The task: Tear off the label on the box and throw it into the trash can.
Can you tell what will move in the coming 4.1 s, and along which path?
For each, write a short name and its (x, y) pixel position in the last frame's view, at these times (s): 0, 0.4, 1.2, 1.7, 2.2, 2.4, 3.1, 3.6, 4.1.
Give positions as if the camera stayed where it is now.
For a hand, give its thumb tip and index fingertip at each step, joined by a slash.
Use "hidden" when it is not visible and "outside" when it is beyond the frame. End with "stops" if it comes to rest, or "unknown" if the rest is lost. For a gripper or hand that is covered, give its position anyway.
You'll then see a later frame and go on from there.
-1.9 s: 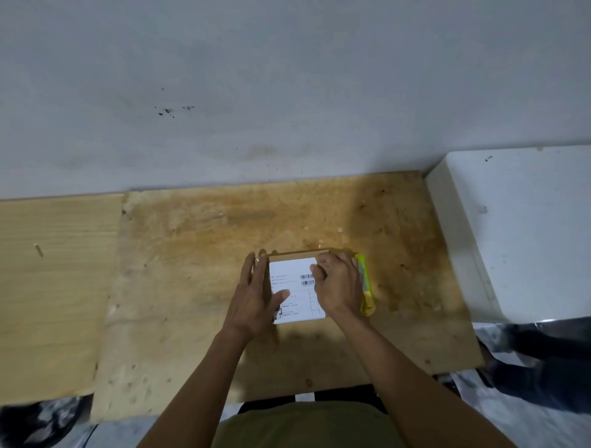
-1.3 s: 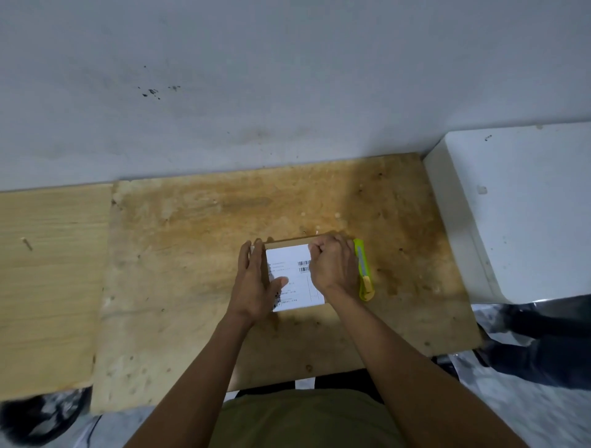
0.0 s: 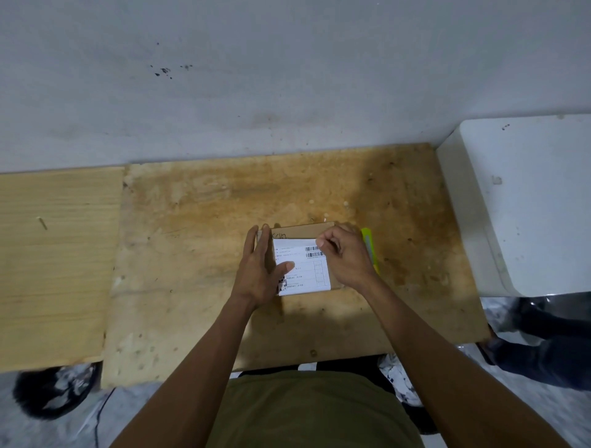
white shipping label: (301, 266) (302, 264) (304, 269) (306, 270) (306, 275) (305, 275) (322, 291) (320, 283) (340, 272)
left hand: (292, 261)/(265, 223) (292, 260)/(265, 223) (294, 271)/(264, 225) (283, 294)/(268, 231) (278, 292)/(266, 232) (280, 292)/(265, 232) (289, 295)/(266, 232) (285, 290)/(265, 229) (289, 288)/(265, 228)
right hand: (320, 242)/(320, 247) (320, 236)/(320, 240) (318, 249)/(325, 256) (321, 251)/(331, 259) (325, 252)/(326, 247) (325, 253)/(327, 260) (347, 290)/(350, 298) (343, 263)/(345, 267) (381, 250)/(377, 261)

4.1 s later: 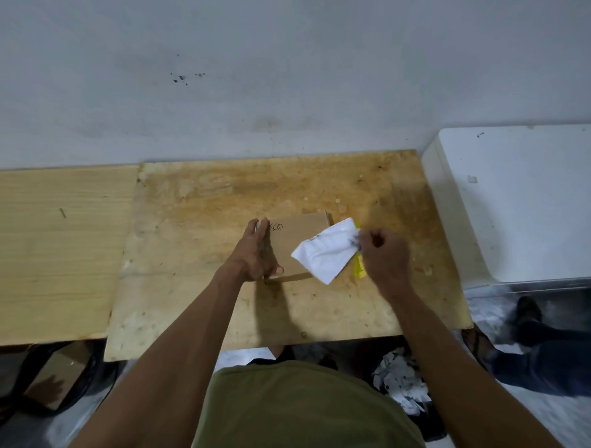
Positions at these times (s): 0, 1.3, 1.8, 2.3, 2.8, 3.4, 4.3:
small brown cardboard box: (295, 247) (286, 239) stops
white shipping label: (326, 250) (375, 292) (437, 293) (424, 262) (409, 283) (415, 348) (507, 408)
left hand: (282, 271)/(262, 217) (375, 268)/(370, 271) (430, 271)/(428, 277) (400, 237)/(410, 240) (415, 262)/(417, 261) (429, 321)/(424, 323) (511, 378)/(509, 382)
right hand: (363, 233)/(360, 243) (396, 273)/(390, 263) (463, 271)/(457, 278) (451, 247)/(448, 244) (432, 256)/(426, 256) (448, 325)/(443, 335) outside

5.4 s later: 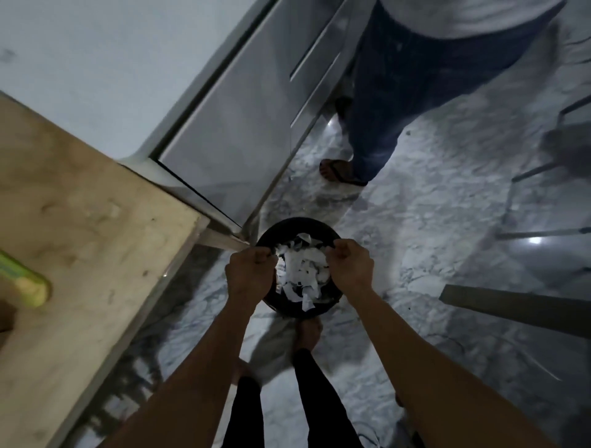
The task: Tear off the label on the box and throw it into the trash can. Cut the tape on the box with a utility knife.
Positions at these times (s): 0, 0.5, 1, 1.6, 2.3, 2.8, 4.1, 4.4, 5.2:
yellow-green utility knife: (20, 279) (20, 279) (20, 279) (18, 269) (60, 263) (19, 262) outside outside outside
left hand: (279, 257)/(274, 256) (114, 283)/(112, 276) outside outside outside outside outside outside outside
right hand: (327, 249)/(332, 248) (224, 250)/(219, 236) outside outside outside outside outside outside outside

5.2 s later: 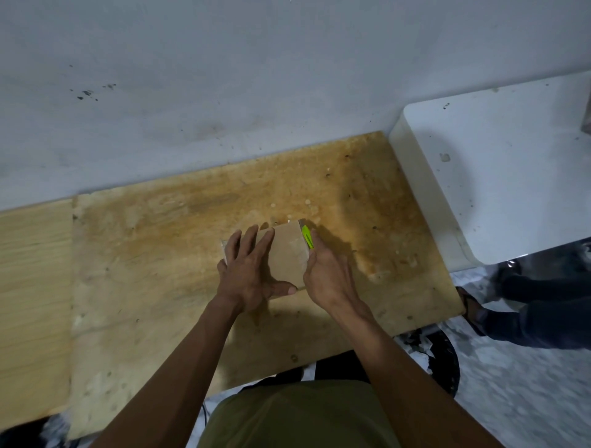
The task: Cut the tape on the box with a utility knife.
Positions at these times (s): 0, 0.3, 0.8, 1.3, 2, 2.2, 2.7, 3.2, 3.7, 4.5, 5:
yellow-green utility knife: (307, 238) (309, 242) (311, 252) (314, 260) (320, 280) (322, 286) (325, 294) (342, 292) (278, 202) (312, 247) (312, 234)
left hand: (296, 290)/(270, 229) (296, 290)/(270, 228) (297, 291)/(269, 229) (297, 289)/(269, 229) (296, 290)/(269, 230) (296, 290)/(269, 230) (296, 290)/(269, 230) (297, 290)/(270, 230) (297, 288)/(259, 232) (273, 272)/(241, 247) (270, 276)/(229, 241)
right hand: (313, 255)/(314, 223) (314, 261)/(314, 229) (315, 275)/(321, 235) (323, 286)/(324, 243) (330, 306)/(327, 265) (331, 308)/(330, 271) (332, 319)/(333, 279) (343, 308)/(344, 276) (282, 211)/(285, 204) (309, 257)/(306, 254) (308, 241)/(307, 240)

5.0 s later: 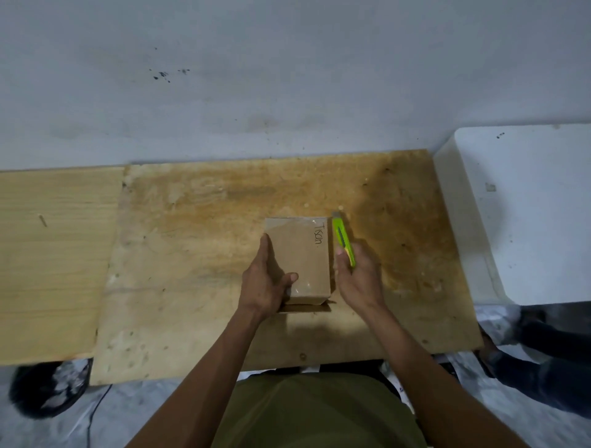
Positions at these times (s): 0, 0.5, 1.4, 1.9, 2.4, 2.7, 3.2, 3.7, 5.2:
yellow-green utility knife: (344, 240) (287, 212) (285, 214) (286, 215) (295, 215) (302, 215) (314, 214) (331, 213) (375, 247)
right hand: (339, 246)/(337, 246) (298, 212)/(290, 206) (296, 215)/(290, 212) (297, 213)/(288, 209) (307, 213)/(299, 210) (311, 212)/(304, 208) (322, 213)/(315, 206) (344, 213)/(332, 206) (371, 249)/(369, 251)

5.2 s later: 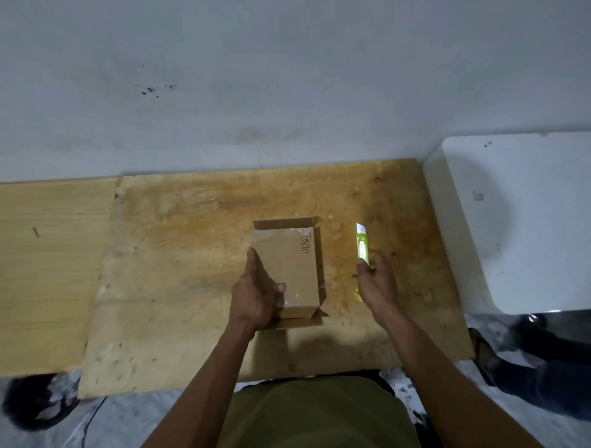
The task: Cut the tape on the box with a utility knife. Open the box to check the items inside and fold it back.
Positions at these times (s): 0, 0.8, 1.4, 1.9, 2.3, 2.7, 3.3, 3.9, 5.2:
small brown cardboard box: (286, 272) (284, 273) (282, 271) (289, 271) (287, 278) (290, 283) (288, 293) (283, 299) (280, 276)
yellow-green utility knife: (362, 257) (364, 267) (367, 279) stops
left hand: (281, 284)/(247, 244) (280, 284)/(248, 247) (286, 280)/(258, 245) (277, 243)/(269, 231) (269, 280)/(259, 273) (246, 282)/(240, 278) (242, 287)/(242, 292) (217, 265)/(239, 291) (267, 328)/(244, 261)
right hand: (360, 258)/(357, 261) (363, 279)/(369, 263) (311, 301)/(341, 294) (311, 305)/(323, 291) (321, 269)/(325, 253) (330, 276)/(338, 260) (325, 287)/(328, 276) (343, 256)/(325, 266) (301, 318)/(314, 260)

